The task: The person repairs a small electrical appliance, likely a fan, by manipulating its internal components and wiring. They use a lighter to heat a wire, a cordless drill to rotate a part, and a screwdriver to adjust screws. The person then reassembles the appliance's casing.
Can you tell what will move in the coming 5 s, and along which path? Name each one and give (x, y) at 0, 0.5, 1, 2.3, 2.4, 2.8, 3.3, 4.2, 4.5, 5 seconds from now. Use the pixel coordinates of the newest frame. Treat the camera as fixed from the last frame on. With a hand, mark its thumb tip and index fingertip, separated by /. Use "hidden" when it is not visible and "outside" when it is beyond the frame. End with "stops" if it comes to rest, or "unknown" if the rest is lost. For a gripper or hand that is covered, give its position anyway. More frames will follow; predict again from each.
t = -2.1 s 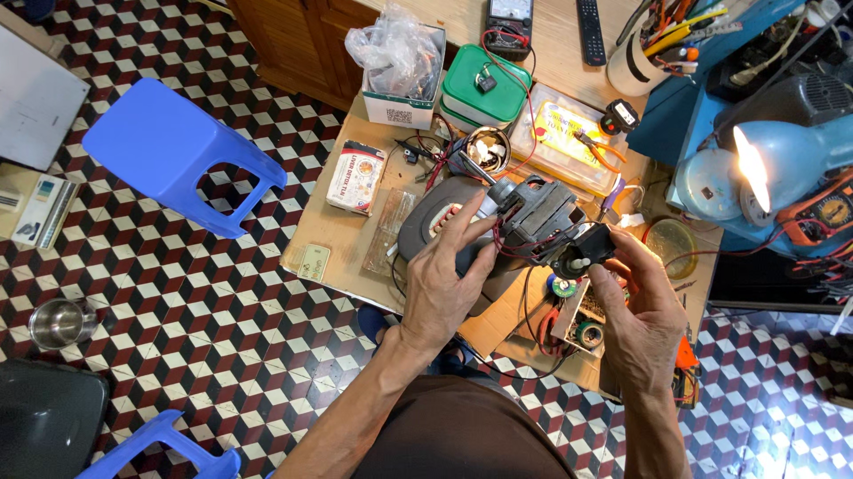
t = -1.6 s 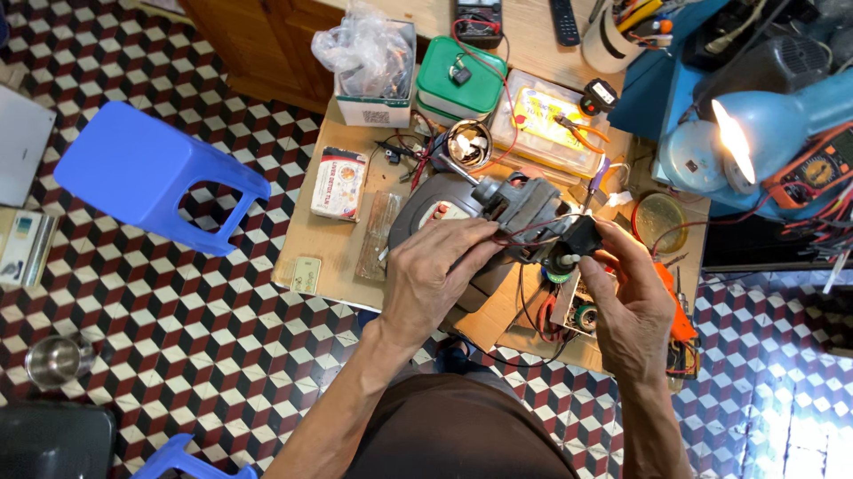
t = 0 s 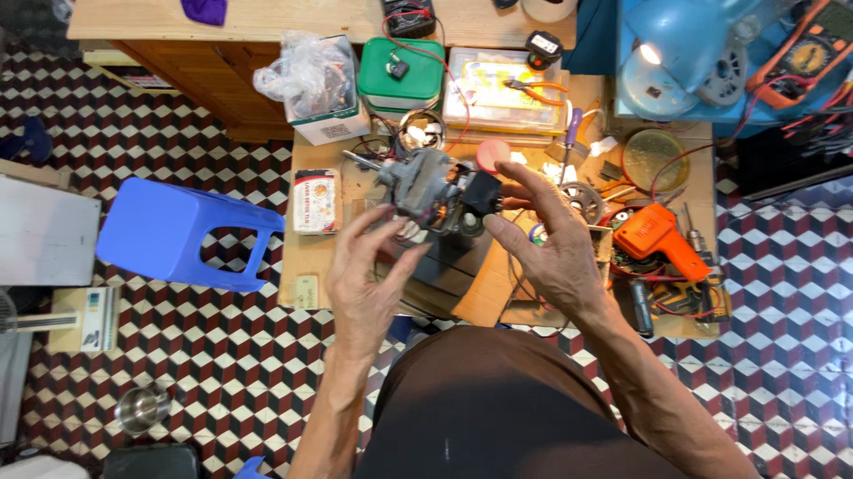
grey table fan with exposed motor: (429, 189) (415, 193) (441, 221) (391, 241) (387, 240) (389, 204) (397, 180) (426, 214) (413, 211) (414, 209)
left hand: (417, 249)/(398, 222) (436, 259)/(415, 209) (443, 224)/(459, 221) (418, 248)/(417, 242) (411, 244)/(406, 235) (409, 198)/(388, 203) (385, 232)/(336, 226) (362, 202)/(326, 177) (322, 222)/(314, 188) (396, 286)/(390, 277)
right hand: (492, 227)/(507, 167) (556, 255)/(549, 240) (566, 272)/(550, 248) (356, 174)/(341, 170) (344, 177)/(327, 175) (320, 158)/(301, 165) (339, 157)/(312, 165) (576, 295)/(566, 290) (647, 241)/(626, 250) (702, 119)/(677, 130)

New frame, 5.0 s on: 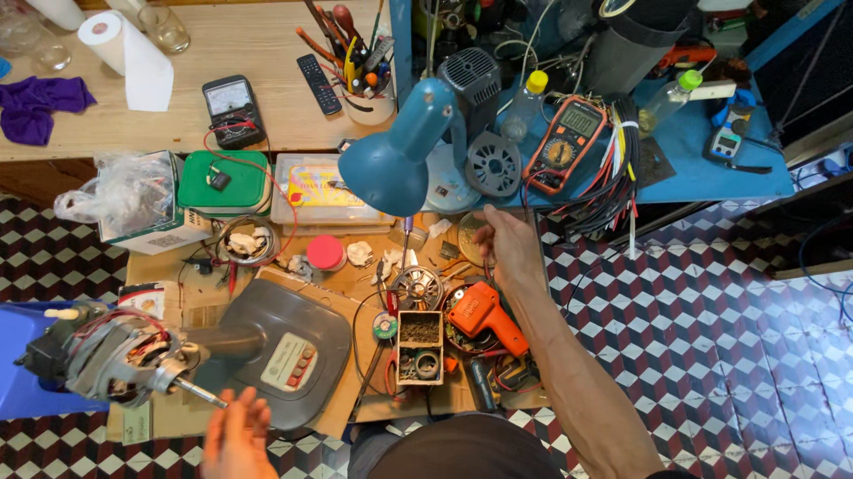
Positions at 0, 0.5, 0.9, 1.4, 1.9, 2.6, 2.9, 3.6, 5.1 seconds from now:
left hand: (229, 400)/(230, 387) (393, 324)/(412, 332) (364, 354)/(381, 366) (368, 334)/(368, 354) (393, 360)/(370, 341) (419, 375)/(400, 350) (419, 377)/(393, 351) (417, 411)/(405, 391) (493, 434)/(520, 453)
right hand: (493, 207)/(479, 216) (628, 204)/(620, 200) (456, 290)/(450, 292) (450, 296)/(466, 311) (457, 328)/(456, 319) (460, 342)/(461, 329) (475, 351)/(477, 340) (463, 393)/(461, 380) (541, 437)/(529, 426)

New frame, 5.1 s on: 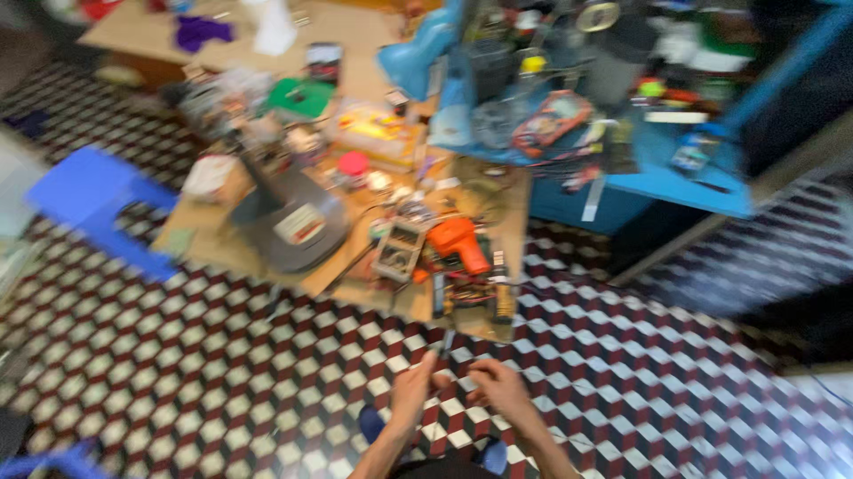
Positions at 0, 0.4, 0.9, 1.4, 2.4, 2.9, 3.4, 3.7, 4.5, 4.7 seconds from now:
grey slotted plastic motor cover: (414, 214) (414, 214) (414, 214) (414, 214) (426, 248) (390, 218) (354, 279) (346, 277) (340, 271) (341, 269)
left hand: (430, 346)/(449, 377) (398, 341)/(413, 351) (400, 348)/(412, 353) (421, 276)/(418, 274) (420, 247)/(431, 229) (388, 231)/(383, 224) (336, 273)/(343, 280) (333, 273)/(342, 281) stops
right hand: (470, 369)/(465, 365) (438, 364)/(436, 365) (458, 374)/(455, 371) (494, 377)/(490, 375) (470, 340)/(468, 342) (448, 284)/(445, 288) (394, 201)/(391, 201) (393, 202)/(390, 199) (391, 208)/(395, 204) (393, 208)/(399, 205)

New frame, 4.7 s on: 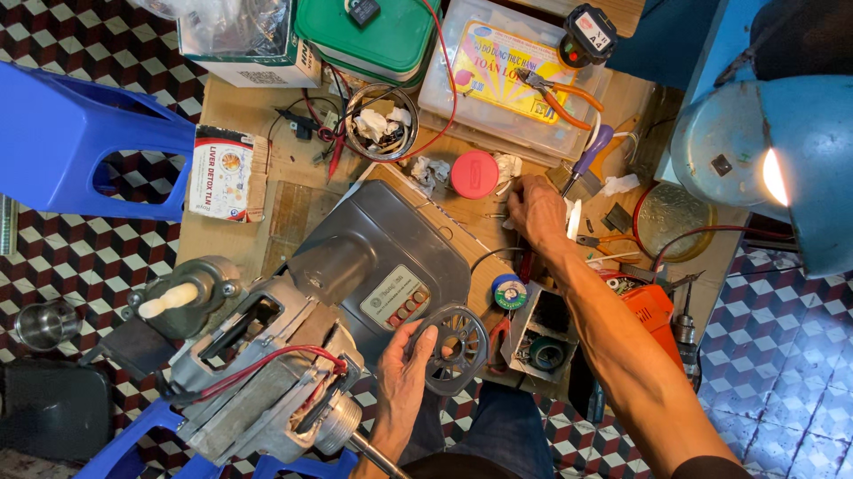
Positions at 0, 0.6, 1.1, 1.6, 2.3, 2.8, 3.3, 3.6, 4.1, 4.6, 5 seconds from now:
grey slotted plastic motor cover: (450, 349) (452, 346) (464, 373) (543, 429) (437, 403) (430, 390) (457, 420) (506, 472) outside outside outside
yellow and black cordless drill: (686, 357) (686, 357) (686, 357) (686, 357) (686, 357) (686, 357) (686, 357) (686, 357) (720, 468) outside outside
left hand: (430, 330)/(437, 323) (432, 326)/(439, 319) (457, 320)/(456, 317) (557, 367)/(559, 340) (456, 347)/(455, 329) (423, 328)/(423, 325) (458, 354)/(465, 354) (504, 397)/(515, 390) (482, 414)/(492, 406) (499, 422)/(499, 409) (554, 409)/(568, 401)
right hand: (504, 186)/(512, 177) (522, 181)/(528, 168) (515, 265)/(518, 269) (564, 348)/(552, 350) (460, 328)/(465, 340) (481, 271)/(478, 257) (724, 384)/(702, 372) (713, 376)/(721, 369) (635, 355)/(632, 360) (687, 409)/(692, 409) outside

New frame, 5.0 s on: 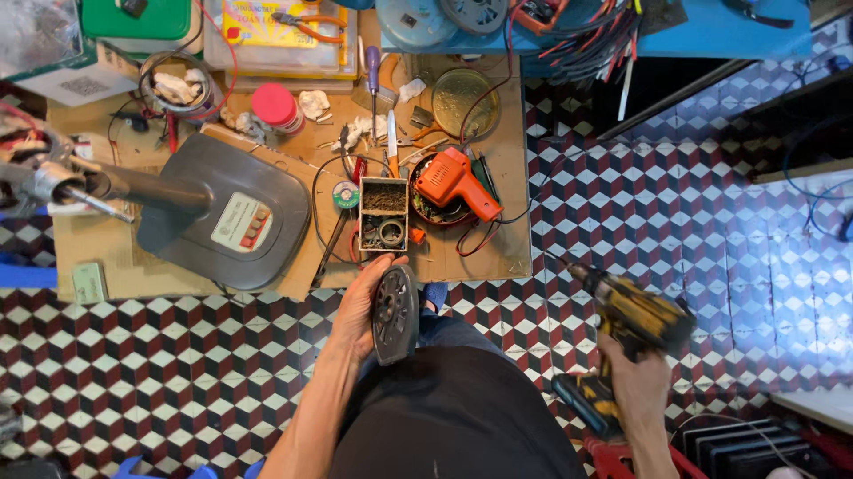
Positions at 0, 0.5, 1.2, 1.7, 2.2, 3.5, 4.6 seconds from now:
grey slotted plastic motor cover: (395, 314) (313, 295) (286, 314) (295, 295) (270, 282) (103, 160) (87, 168)
yellow and black cordless drill: (629, 333) (515, 268) (435, 252) (430, 243) (381, 188) (343, 207) (299, 207)
left hand: (384, 260)/(401, 256) (281, 231)/(302, 225) (237, 250)/(266, 241) (238, 234)/(255, 229) (223, 269)/(258, 249) (82, 185)/(72, 175) (112, 199)/(99, 184)
right hand: (605, 336)/(615, 330) (500, 292)/(492, 263) (435, 281)/(423, 255) (432, 263)/(416, 243) (385, 190)/(368, 177) (357, 217)/(343, 195) (310, 214)/(295, 191)

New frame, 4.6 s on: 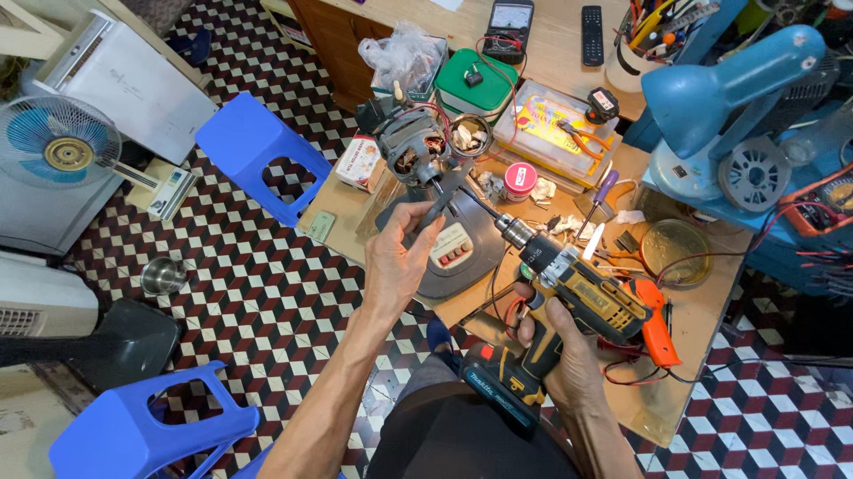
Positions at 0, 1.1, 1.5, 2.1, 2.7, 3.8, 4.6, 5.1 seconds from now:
grey slotted plastic motor cover: (441, 200) (427, 187) (421, 167) (426, 168) (425, 162) (435, 181) stops
yellow and black cordless drill: (570, 303) (563, 300) (552, 296) (538, 299) (534, 288) (634, 355) (565, 321) (600, 373)
left hand: (439, 224)/(436, 211) (430, 213)/(426, 190) (412, 188)/(404, 169) (411, 192)/(401, 178) (407, 183)/(406, 131) (409, 213)/(384, 168) (453, 352)/(446, 323) (513, 269)/(521, 273)
right hand: (553, 305)/(544, 280) (538, 307)/(536, 282) (522, 307)/(517, 286) (503, 302)/(501, 281) (500, 287)/(499, 277) (596, 350)/(604, 335) (538, 323)/(544, 320) (558, 372)/(565, 362)

